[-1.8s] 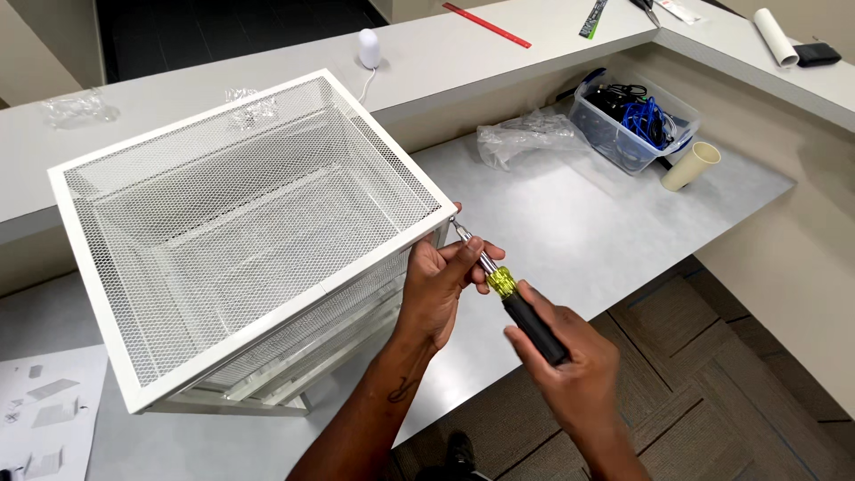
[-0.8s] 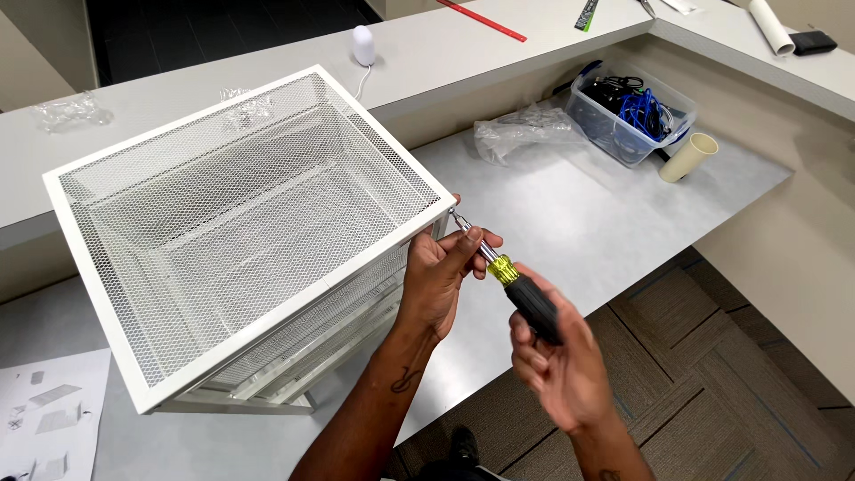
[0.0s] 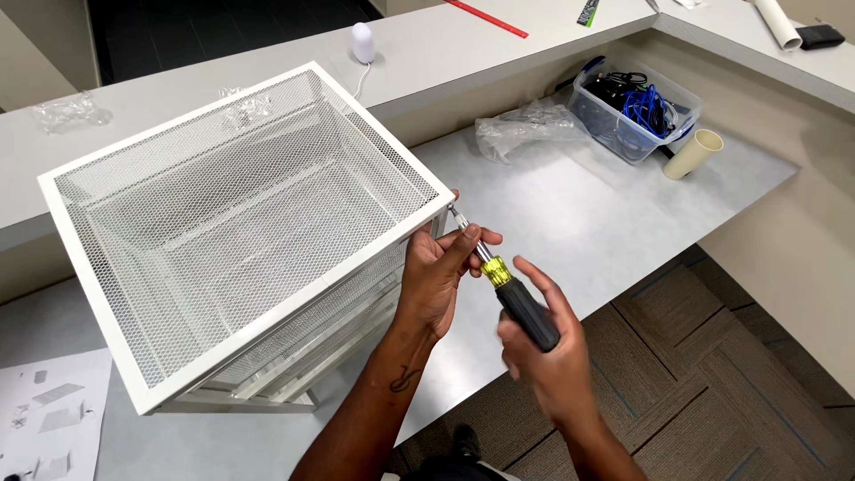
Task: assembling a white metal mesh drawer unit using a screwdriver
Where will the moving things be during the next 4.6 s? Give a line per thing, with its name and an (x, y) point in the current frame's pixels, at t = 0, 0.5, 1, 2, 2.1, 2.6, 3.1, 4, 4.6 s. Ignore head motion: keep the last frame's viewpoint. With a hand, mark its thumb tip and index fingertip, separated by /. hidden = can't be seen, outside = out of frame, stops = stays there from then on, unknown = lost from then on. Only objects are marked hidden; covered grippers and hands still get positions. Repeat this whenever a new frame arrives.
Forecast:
white metal mesh drawer unit: (254, 249) (252, 249) (251, 251) (253, 249) (253, 249) (255, 249) (259, 250) (270, 251) (277, 252)
left hand: (476, 227)/(460, 195) (477, 230)/(457, 199) (471, 229)/(457, 197) (463, 224)/(451, 195) (462, 223)/(451, 195) (467, 223)/(452, 193) (461, 219)/(446, 193) (443, 203)/(446, 201) (449, 206)/(429, 199)
right hand: (505, 320)/(518, 266) (512, 318)/(519, 267) (540, 297)/(500, 285) (485, 322)/(505, 271) (505, 315)/(503, 267) (507, 314)/(522, 261) (513, 314)/(515, 264) (509, 314)/(511, 269) (520, 310)/(520, 269)

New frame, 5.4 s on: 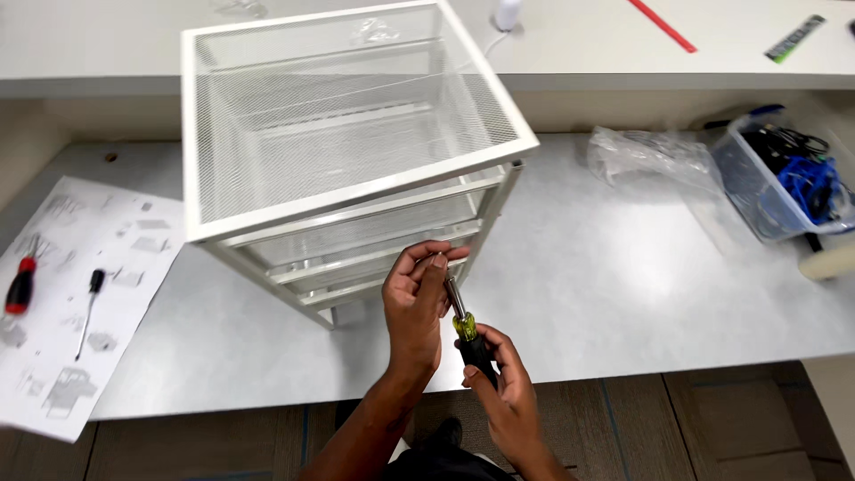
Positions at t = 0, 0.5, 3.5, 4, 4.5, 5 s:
black and yellow screwdriver: (466, 331) (368, 377) (343, 383) (467, 354) (592, 242) (567, 101)
white metal mesh drawer unit: (354, 167) (354, 167) (354, 167) (384, 152) (376, 158) (377, 153)
small silver screw: (441, 254) (290, 332) hidden hidden hidden hidden
left hand: (440, 258)/(446, 252) (286, 336)/(290, 331) (228, 310)/(236, 306) (199, 249)/(222, 223) (192, 170)/(205, 172) (206, 160)/(216, 169)
right hand: (469, 365)/(472, 327) (384, 400)/(370, 369) (357, 386)/(355, 379) (451, 383)/(453, 360) (571, 241)/(565, 245) (547, 107)/(546, 111)

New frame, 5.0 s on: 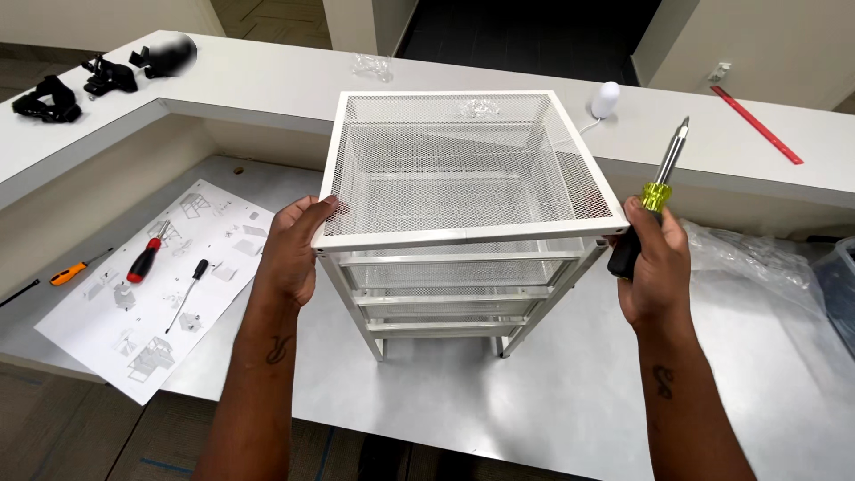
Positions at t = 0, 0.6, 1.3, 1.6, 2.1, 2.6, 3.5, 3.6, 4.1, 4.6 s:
black and yellow screwdriver: (652, 203) (628, 242) (503, 349) (583, 253) (600, 212) (659, 279) (632, 400) (622, 403) (572, 407) (518, 404)
white metal mesh drawer unit: (461, 214) (445, 223) (386, 242) (384, 240) (399, 245) (466, 236) (460, 251) (454, 249) stops
left hand: (329, 199)/(333, 206) (298, 190)/(310, 206) (185, 166)/(236, 191) (230, 239)/(241, 226) (269, 243)/(233, 224) (316, 308)/(294, 279) (329, 313)/(324, 281) (335, 299)/(332, 265) (334, 254)/(345, 232) (340, 224)/(341, 199)
right hand: (631, 206)/(630, 208) (596, 245)/(604, 245) (468, 349)/(479, 357) (556, 244)/(562, 246) (579, 203)/(581, 208) (635, 263)/(638, 265) (590, 389)/(594, 374) (584, 392)/(588, 376) (536, 393)/(543, 376) (481, 390)/(494, 372)

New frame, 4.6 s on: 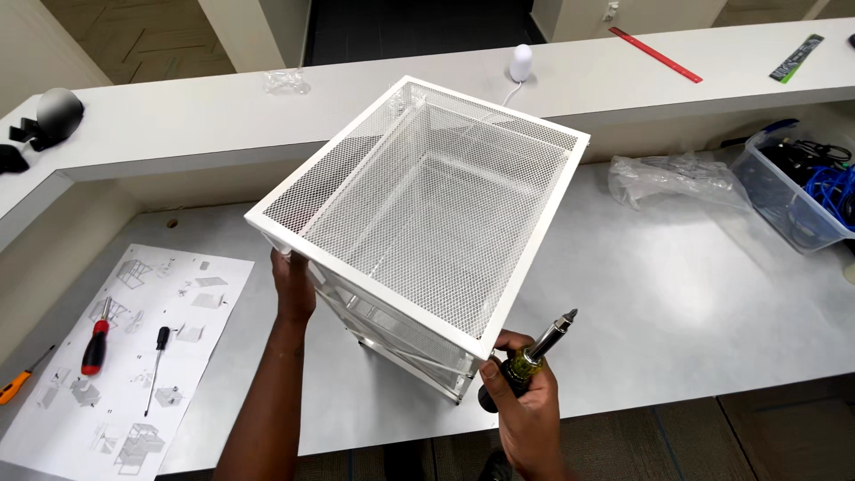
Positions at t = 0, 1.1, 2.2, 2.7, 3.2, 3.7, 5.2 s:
black and yellow screwdriver: (522, 366) (453, 354) (631, 178) (640, 196) (648, 211) (658, 203) (431, 448)
white metal mesh drawer unit: (419, 234) (427, 208) (429, 221) (431, 222) (432, 217) (440, 214) (418, 219)
left hand: (301, 246)/(294, 221) (309, 180)/(315, 169) (305, 198)/(308, 178) (322, 208)/(318, 187) (318, 207)/(324, 191) (333, 222)/(332, 195) (383, 337)/(405, 340)
right hand: (486, 364)/(492, 344) (419, 356)/(432, 317) (598, 172)/(609, 185) (598, 195)/(626, 197) (596, 205)/(630, 209) (611, 204)/(642, 208) (434, 446)/(409, 415)

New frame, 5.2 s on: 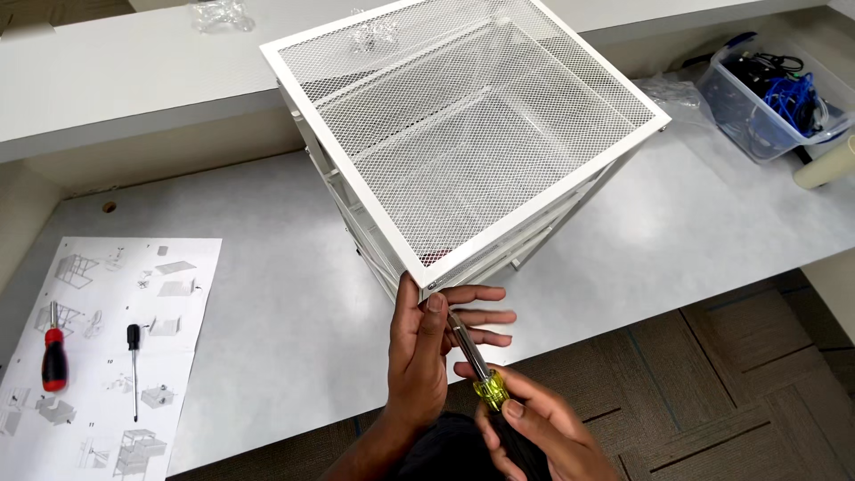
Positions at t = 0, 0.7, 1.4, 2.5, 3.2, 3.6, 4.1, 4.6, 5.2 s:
black and yellow screwdriver: (496, 400) (487, 391) (494, 362) (498, 383) stops
white metal mesh drawer unit: (457, 154) (452, 157) (448, 154) (443, 162) (435, 162) stops
left hand: (438, 294)/(455, 293) (441, 303)/(442, 308) (460, 301)/(438, 256) (458, 307)/(432, 260) (457, 313)/(443, 267) (456, 312)/(442, 263) (455, 309)/(444, 273) (450, 310)/(437, 266) (442, 303)/(439, 271)
right hand: (504, 397)/(460, 370) (497, 386)/(450, 371) (483, 379)/(481, 337) (528, 412)/(482, 361) (502, 429)/(504, 363) (534, 412)/(484, 373) (541, 406)/(477, 397) (534, 395)/(470, 419) (535, 400)/(508, 391)

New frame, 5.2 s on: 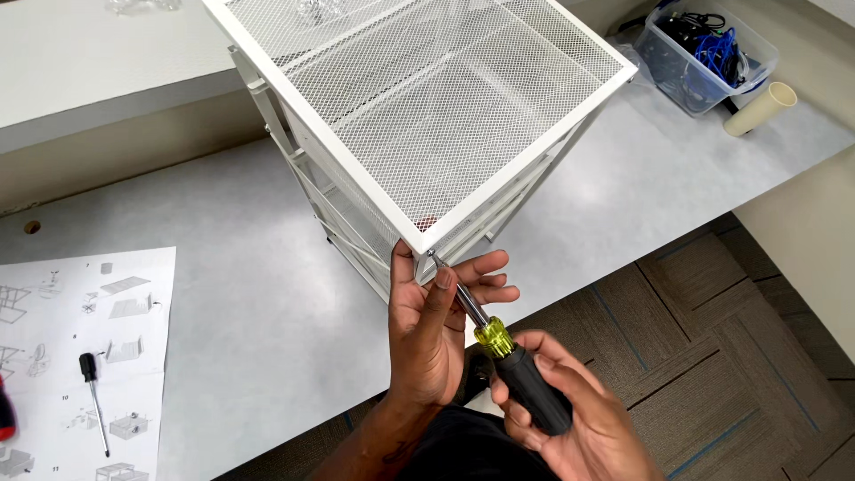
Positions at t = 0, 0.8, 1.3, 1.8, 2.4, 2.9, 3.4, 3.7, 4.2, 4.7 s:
black and yellow screwdriver: (501, 346) (501, 358) (502, 362) (504, 359) (508, 358) (507, 346) (508, 360) (505, 359) (509, 353) (516, 355)
left hand: (445, 272)/(434, 242) (450, 272)/(431, 243) (452, 273)/(431, 246) (454, 270)/(443, 248) (454, 269)/(442, 260) (466, 279)/(430, 241) (457, 286)/(425, 239) (451, 278)/(428, 240) (431, 267)/(422, 243) (431, 271)/(415, 244)
right hand: (541, 356)/(514, 352) (524, 398)/(512, 369) (544, 372)/(494, 365) (539, 377)/(491, 369) (547, 367)/(495, 370) (520, 390)/(524, 342) (560, 364)/(494, 367) (522, 406)/(520, 358) (527, 401)/(530, 369) (530, 402)/(553, 353)

